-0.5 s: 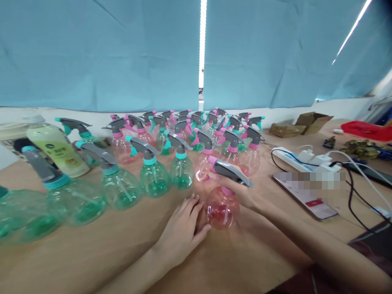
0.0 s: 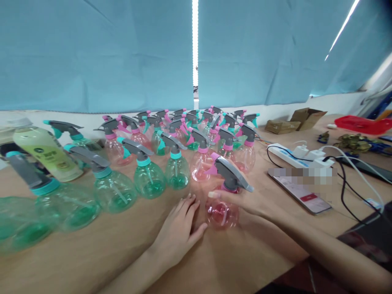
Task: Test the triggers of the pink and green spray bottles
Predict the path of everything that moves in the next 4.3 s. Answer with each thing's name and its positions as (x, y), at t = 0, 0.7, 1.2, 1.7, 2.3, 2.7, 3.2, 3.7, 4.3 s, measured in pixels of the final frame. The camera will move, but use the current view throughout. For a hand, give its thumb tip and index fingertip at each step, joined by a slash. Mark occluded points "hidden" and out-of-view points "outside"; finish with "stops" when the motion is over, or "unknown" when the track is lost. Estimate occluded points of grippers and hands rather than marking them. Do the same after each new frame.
pink spray bottle with grey trigger head: (224, 204) (284, 173) (274, 156) (269, 145) (264, 151) hidden hidden hidden hidden
left hand: (204, 223)/(202, 205) (229, 212)/(229, 197) (252, 201)/(253, 189) (252, 201)/(254, 188) (187, 245)/(195, 227) outside outside outside outside
right hand: (208, 196)/(206, 175) (282, 169)/(279, 164) unknown

